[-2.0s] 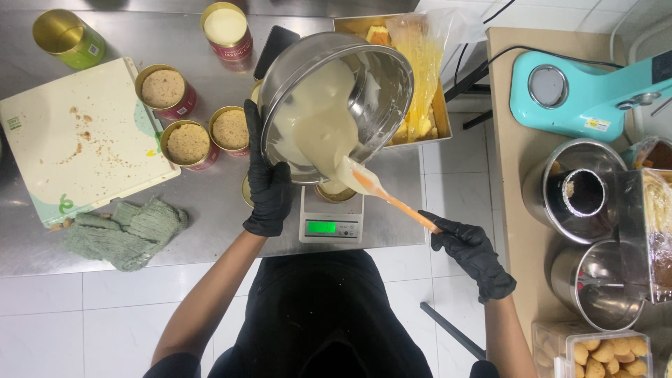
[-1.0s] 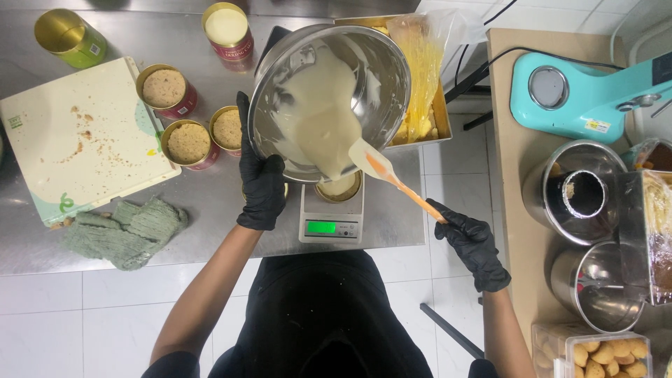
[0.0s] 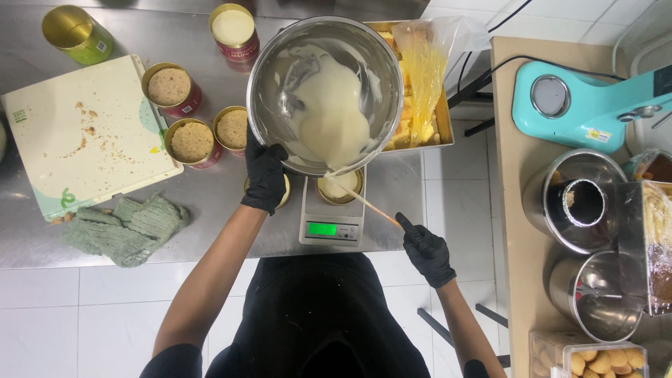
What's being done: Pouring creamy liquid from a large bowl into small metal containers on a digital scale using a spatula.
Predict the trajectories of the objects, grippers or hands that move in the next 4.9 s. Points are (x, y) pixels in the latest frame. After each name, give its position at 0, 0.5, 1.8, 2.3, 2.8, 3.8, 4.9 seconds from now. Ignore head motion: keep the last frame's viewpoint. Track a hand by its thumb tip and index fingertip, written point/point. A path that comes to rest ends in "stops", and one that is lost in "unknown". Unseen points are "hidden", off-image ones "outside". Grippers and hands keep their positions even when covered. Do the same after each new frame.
large steel mixing bowl of cream: (324, 97) (337, 104) (334, 102) (333, 100) (335, 101) (349, 109) (329, 93)
orange-handled spatula: (363, 200) (387, 176) (392, 193) (400, 187) (379, 195) (406, 161) (378, 199)
left hand: (280, 151)/(264, 116) (288, 167)/(257, 106) (288, 165)/(255, 105) (287, 158)/(267, 118) (289, 158)/(269, 119) (296, 168)/(273, 115) (289, 156)/(256, 105)
right hand: (405, 240)/(403, 220) (428, 231)/(427, 204) (441, 240)/(436, 216) (439, 234)/(440, 214) (411, 233)/(409, 219) (450, 212)/(446, 185) (422, 236)/(420, 221)

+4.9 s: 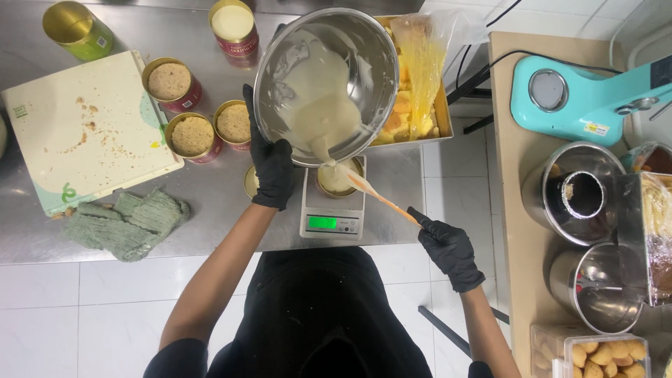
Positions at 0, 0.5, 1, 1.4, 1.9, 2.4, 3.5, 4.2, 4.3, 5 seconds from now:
large steel mixing bowl of cream: (327, 88) (329, 88) (331, 87) (343, 90) (258, 116) (122, 201) (116, 219) (113, 225) stops
orange-handled spatula: (376, 195) (382, 192) (379, 192) (397, 162) (302, 110) (145, 171) (130, 188) (127, 194) stops
red tin can with gold rim: (339, 177) (339, 177) (339, 177) (339, 177) (339, 177) (343, 176) (320, 145) (275, 193) (272, 194) (253, 183)
left hand: (287, 152)/(255, 100) (286, 154)/(259, 106) (291, 152)/(256, 93) (298, 147)/(269, 87) (226, 180)/(214, 152) (147, 257)/(96, 239) (136, 267)/(107, 262) (128, 272)/(109, 263) (122, 270)/(111, 263) (134, 274)/(102, 262)
right hand: (420, 232)/(418, 216) (425, 232)/(422, 210) (429, 228)/(421, 203) (447, 215)/(438, 183) (378, 170)/(370, 154) (374, 186)/(372, 171) (356, 157)/(360, 128) (316, 191)/(301, 193) (314, 190)/(298, 188) (289, 188)/(281, 164)

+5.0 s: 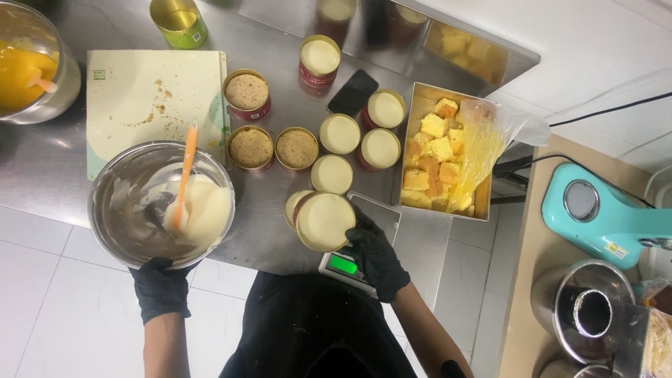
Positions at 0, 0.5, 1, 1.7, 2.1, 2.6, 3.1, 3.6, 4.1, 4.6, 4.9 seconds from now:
large steel mixing bowl of cream: (162, 205) (137, 204) (143, 207) (145, 207) (135, 205) (155, 177) (295, 139) (372, 151) (387, 161) (413, 171) (421, 175)
orange-handled spatula: (185, 178) (158, 176) (164, 178) (164, 178) (157, 176) (195, 148) (351, 176) (407, 200) (406, 213) (445, 201) (455, 197)
red tin can with gold rim: (323, 220) (249, 235) (253, 203) stops
red tin can with gold rim: (296, 149) (296, 149) (296, 149) (300, 149) (325, 167) (372, 224) (382, 231) stops
left hand: (165, 259)/(138, 235) (147, 262)/(116, 241) (151, 265)/(117, 243) (151, 264)/(138, 239) (139, 260)/(141, 231) (153, 247)/(144, 214) (257, 205)/(254, 189) (319, 203)/(318, 189) (333, 200)/(333, 174) (347, 201)/(349, 155) (351, 189)/(361, 161)
right hand: (349, 232)/(344, 204) (264, 248)/(258, 230) (263, 243)/(254, 238) (301, 173)/(299, 168) (345, 198)/(339, 186) (389, 259)/(379, 244) (385, 274)/(401, 257) (377, 272)/(396, 256) (455, 270)/(438, 250) (492, 255)/(491, 217) (516, 238)/(503, 198)

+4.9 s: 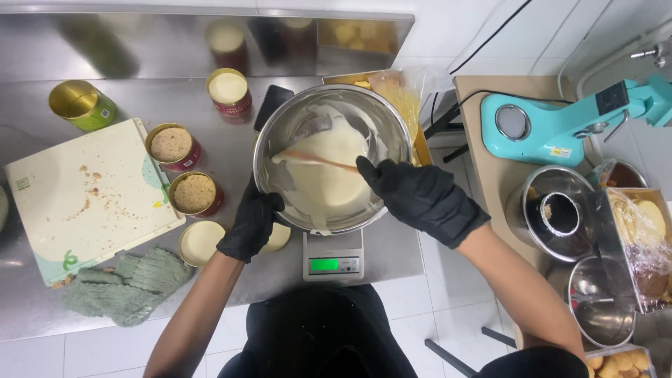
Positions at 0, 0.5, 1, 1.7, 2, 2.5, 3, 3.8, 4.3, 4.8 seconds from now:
large steel mixing bowl of cream: (333, 160) (326, 148) (315, 127) (320, 123) (308, 115) (305, 120) (304, 119) (276, 125) (273, 126) (288, 127)
orange-handled spatula: (336, 165) (379, 120) (349, 152) (340, 168) (344, 148) (344, 146) (345, 148) (319, 150) (320, 139) (320, 124)
left hand: (277, 200)/(275, 171) (270, 182)/(271, 162) (259, 167)/(258, 142) (276, 161)/(264, 133) (264, 159)/(262, 140) (263, 164)/(260, 141) (261, 163)/(257, 140) (234, 172)/(232, 149) (231, 172)/(230, 150) (247, 174)/(243, 147)
right hand: (402, 176)/(372, 147) (411, 156)/(391, 126) (389, 172)/(379, 153) (363, 191)/(362, 186) (370, 175)/(368, 165) (379, 182)/(372, 158) (381, 184)/(371, 157) (358, 184)/(347, 157) (363, 178)/(352, 147) (360, 167)/(345, 134)

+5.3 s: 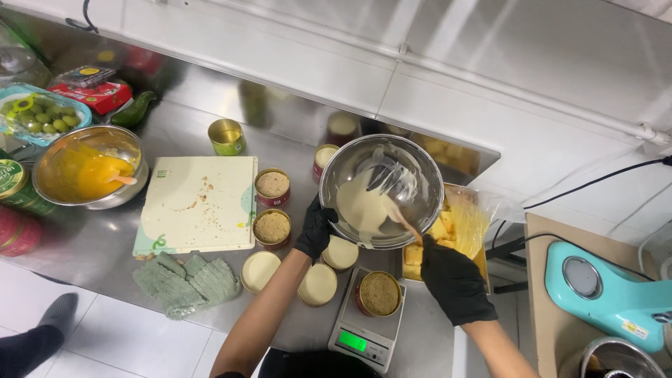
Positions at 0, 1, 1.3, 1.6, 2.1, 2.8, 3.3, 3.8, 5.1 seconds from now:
large steel mixing bowl of cream: (381, 191) (394, 185) (386, 178) (379, 176) (391, 184) (404, 199) (420, 206) (417, 224) (412, 227)
orange-handled spatula: (407, 226) (430, 244) (432, 243) (429, 248) (410, 224) (463, 184) (427, 211) (435, 203) (469, 250)
left hand: (329, 211)/(334, 192) (354, 220)/(349, 198) (350, 216)/(345, 197) (345, 213)/(340, 193) (353, 219)/(347, 197) (353, 231)/(349, 196) (358, 227)/(358, 201) (352, 229)/(358, 208) (350, 252)/(355, 209)
right hand: (430, 256)/(430, 233) (443, 287)/(443, 263) (449, 303)/(454, 267) (444, 311)/(449, 278) (423, 276)/(431, 248) (501, 235)/(483, 193) (479, 239)/(453, 204) (501, 233)/(460, 203) (519, 319)/(499, 280)

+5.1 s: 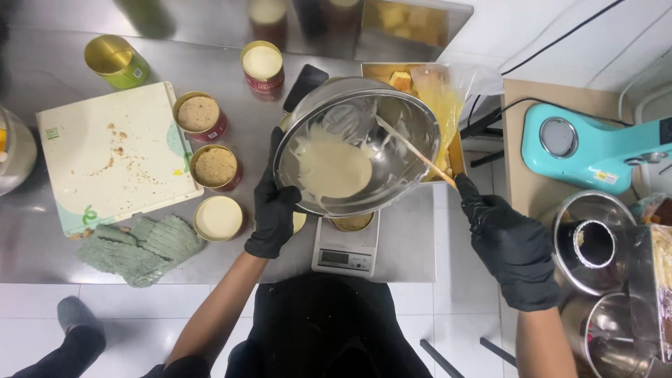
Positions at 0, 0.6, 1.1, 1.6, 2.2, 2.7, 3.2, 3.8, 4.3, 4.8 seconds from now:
large steel mixing bowl of cream: (357, 148) (363, 154) (361, 150) (363, 148) (360, 144) (359, 145) (361, 146) (356, 143) (332, 131) (331, 127)
orange-handled spatula: (423, 159) (389, 202) (388, 214) (394, 203) (399, 203) (387, 218) (396, 203) (394, 223) (404, 231) (406, 248)
left hand: (296, 196)/(285, 146) (303, 199)/(286, 158) (305, 191)/(281, 156) (305, 192)/(282, 155) (304, 190)/(282, 153) (305, 191)/(280, 153) (306, 192)/(283, 155) (304, 191)/(280, 151) (290, 180)/(276, 146) (286, 176)/(280, 148)
right hand: (483, 219)/(458, 184) (418, 242)/(416, 222) (427, 257)/(416, 231) (434, 248)/(424, 224) (436, 253)/(431, 229) (428, 262)/(422, 245) (431, 249)/(427, 228) (437, 271)/(428, 250) (437, 273)/(430, 252) (439, 281)/(430, 271)

